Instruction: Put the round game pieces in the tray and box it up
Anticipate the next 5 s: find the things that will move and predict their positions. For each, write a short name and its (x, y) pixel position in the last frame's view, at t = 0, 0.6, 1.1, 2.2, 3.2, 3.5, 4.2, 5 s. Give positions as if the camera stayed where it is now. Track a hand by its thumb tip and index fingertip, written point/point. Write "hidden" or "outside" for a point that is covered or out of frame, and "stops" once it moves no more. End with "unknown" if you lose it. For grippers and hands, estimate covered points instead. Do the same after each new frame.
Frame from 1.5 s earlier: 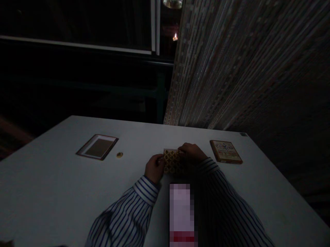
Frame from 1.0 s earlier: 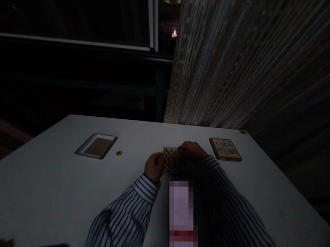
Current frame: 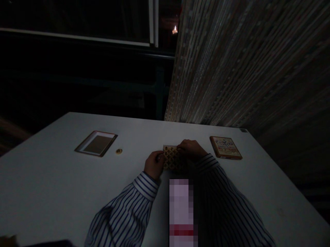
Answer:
left hand: (163, 156)/(163, 153) (163, 156)/(164, 153) (163, 156)/(164, 153) (163, 156)/(164, 153) (162, 156)/(162, 153) (163, 159)/(163, 155) (163, 160)/(163, 156) (143, 156)/(144, 150)
right hand: (180, 151)/(177, 148) (180, 151)/(178, 148) (180, 150)/(178, 148) (180, 155)/(177, 153) (190, 150)/(187, 148) (189, 154)/(185, 153) (188, 156)/(180, 151) (183, 147)/(180, 142)

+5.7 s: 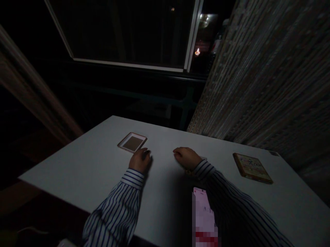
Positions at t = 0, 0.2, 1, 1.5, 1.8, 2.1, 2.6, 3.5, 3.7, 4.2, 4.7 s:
round wooden game piece: hidden hidden (149, 153) (149, 152) (150, 150) (151, 151) (157, 153) (174, 157) (178, 157) (186, 156) (193, 155)
left hand: (150, 154)/(148, 149) (150, 154)/(149, 149) (149, 154)/(149, 149) (150, 152)/(149, 147) (152, 152)/(149, 148) (153, 153)/(150, 148) (159, 155)/(156, 150) (176, 159)/(175, 154) (180, 160)/(178, 155) (187, 159)/(185, 154) (195, 158)/(191, 153)
right hand: (176, 154)/(172, 153) (170, 154)/(167, 153) (159, 156)/(158, 157) (159, 157)/(158, 155) (160, 157)/(159, 155) (162, 157)/(160, 154) (172, 156)/(169, 150) (194, 157)/(190, 151) (195, 157)/(192, 151) (201, 157)/(197, 152) (207, 156)/(202, 151)

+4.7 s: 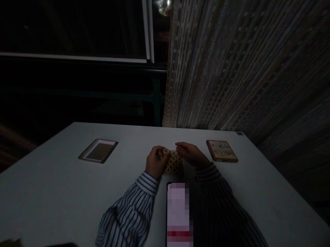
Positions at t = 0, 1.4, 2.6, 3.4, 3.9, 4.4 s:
left hand: (167, 153)/(164, 149) (170, 159)/(168, 153) (168, 156)/(169, 153) (168, 157)/(168, 153) (167, 155)/(167, 153) (162, 153)/(163, 152)
right hand: (178, 150)/(174, 145) (172, 155)/(171, 154) (170, 156)/(170, 153) (170, 154)/(169, 154) (171, 153)/(167, 153) (169, 156)/(166, 150)

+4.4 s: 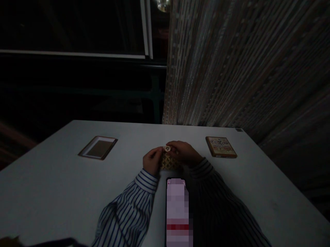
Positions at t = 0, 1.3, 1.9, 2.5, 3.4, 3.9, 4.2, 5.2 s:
round wooden game piece: (168, 148) (179, 137) (178, 142) (177, 142) (178, 147) stops
right hand: (168, 152)/(165, 146) (180, 140)/(177, 134) (179, 144)/(175, 140) (179, 144)/(176, 141) (180, 149)/(178, 148) stops

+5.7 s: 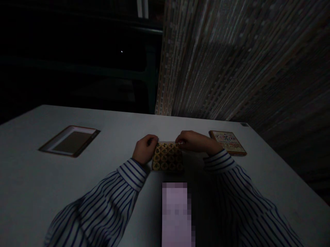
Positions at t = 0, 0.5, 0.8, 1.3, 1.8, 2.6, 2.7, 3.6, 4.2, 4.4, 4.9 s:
left hand: (157, 138)/(158, 139) (157, 138)/(158, 139) (158, 138)/(159, 139) (158, 138)/(159, 139) (158, 139)/(159, 139) (159, 140)/(164, 140) (159, 140)/(164, 140) (159, 141)/(163, 141) (159, 141)/(163, 141) (157, 139)/(161, 139) (153, 148)/(155, 145)
right hand: (181, 146)/(176, 144) (181, 146)/(176, 145) (181, 146)/(176, 145) (181, 146)/(176, 144) (183, 137)/(179, 134) (178, 149)/(173, 142) (177, 149)/(173, 142) (177, 149)/(173, 143) (179, 148)/(175, 141) (184, 149)/(179, 143) (185, 155)/(181, 150)

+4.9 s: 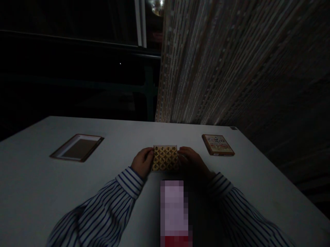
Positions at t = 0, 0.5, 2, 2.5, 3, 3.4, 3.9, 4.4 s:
right hand: (180, 157)/(177, 152) (179, 157)/(176, 152) (178, 156)/(176, 153) (178, 161)/(176, 157) (179, 162)/(177, 158) (179, 162)/(176, 158) (181, 164)/(178, 159) (180, 170)/(178, 163)

